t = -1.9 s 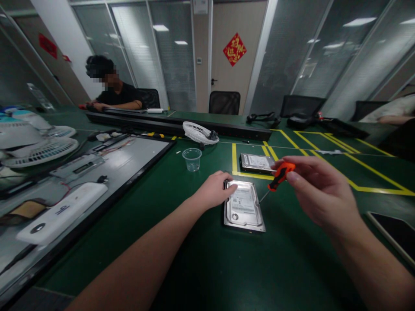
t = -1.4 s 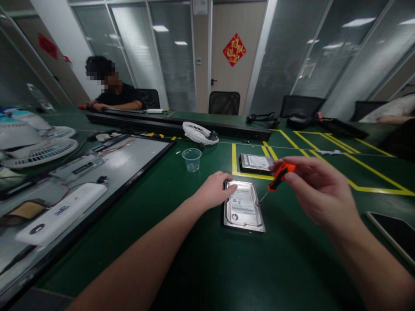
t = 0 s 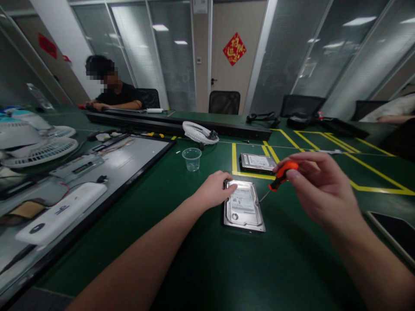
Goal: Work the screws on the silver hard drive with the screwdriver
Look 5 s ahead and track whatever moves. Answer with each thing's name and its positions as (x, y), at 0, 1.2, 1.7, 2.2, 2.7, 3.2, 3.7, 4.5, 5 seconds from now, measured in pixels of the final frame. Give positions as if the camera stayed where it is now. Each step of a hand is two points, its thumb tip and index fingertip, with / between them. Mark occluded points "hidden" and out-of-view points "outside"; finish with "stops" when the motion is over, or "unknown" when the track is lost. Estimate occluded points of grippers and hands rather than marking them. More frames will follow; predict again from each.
right hand: (288, 174)/(291, 160) (288, 175)/(288, 162) (286, 176)/(291, 163) (294, 171)/(290, 159) (286, 175)/(288, 160) (297, 169)/(289, 158) (293, 172)/(291, 160) (287, 175)/(291, 162) (296, 167)/(287, 158)

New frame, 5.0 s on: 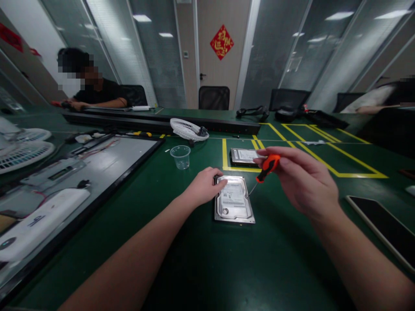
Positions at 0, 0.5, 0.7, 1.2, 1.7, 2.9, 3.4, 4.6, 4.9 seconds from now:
right hand: (278, 159)/(269, 149) (277, 160)/(272, 151) (271, 164)/(274, 153) (269, 166)/(273, 153) (270, 166)/(272, 153) (272, 165)/(270, 152) (269, 168)/(271, 151) (281, 158)/(271, 151) (271, 166)/(270, 153)

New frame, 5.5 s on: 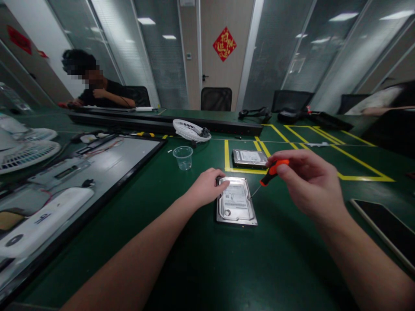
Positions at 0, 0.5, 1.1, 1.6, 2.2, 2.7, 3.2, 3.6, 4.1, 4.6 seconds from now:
right hand: (275, 167)/(276, 156) (276, 166)/(278, 154) (282, 161)/(274, 151) (275, 166)/(276, 156) (274, 169)/(274, 158) (278, 167)/(275, 157) (285, 161)/(274, 155) (276, 168)/(282, 159) (280, 164)/(275, 155) (284, 162)/(274, 156)

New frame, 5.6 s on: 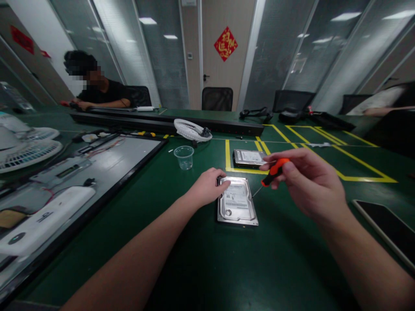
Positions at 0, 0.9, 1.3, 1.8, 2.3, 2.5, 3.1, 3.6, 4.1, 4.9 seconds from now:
right hand: (282, 164)/(277, 158) (281, 167)/(280, 158) (283, 164)/(275, 157) (289, 161)/(275, 154) (280, 169)/(282, 161) (287, 162)/(275, 154) (280, 168)/(278, 155) (275, 170)/(280, 161) (283, 164)/(274, 156) (277, 168)/(279, 159)

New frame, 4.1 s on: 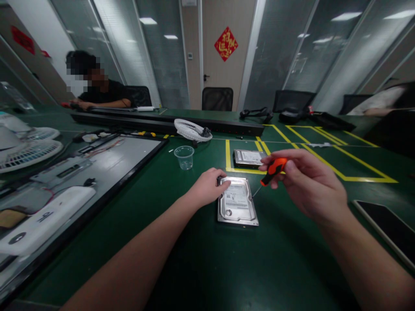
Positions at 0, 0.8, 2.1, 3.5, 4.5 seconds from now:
right hand: (284, 164)/(275, 156) (278, 168)/(280, 159) (282, 164)/(276, 156) (282, 165)/(273, 157) (278, 170)/(281, 162)

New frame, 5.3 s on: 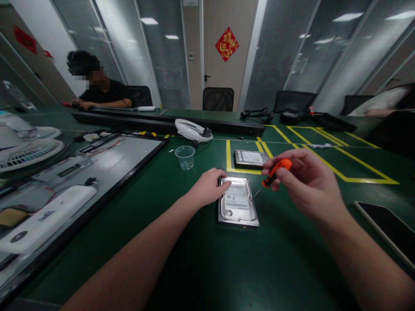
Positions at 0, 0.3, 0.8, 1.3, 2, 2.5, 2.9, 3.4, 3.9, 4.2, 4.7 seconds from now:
right hand: (276, 171)/(278, 161) (285, 163)/(272, 154) (278, 169)/(283, 161) (283, 166)/(277, 160) (289, 161)/(274, 158) (281, 168)/(280, 162) (284, 164)/(276, 159) (286, 162)/(274, 154) (282, 167)/(277, 157) (282, 166)/(275, 158) (284, 164)/(273, 153)

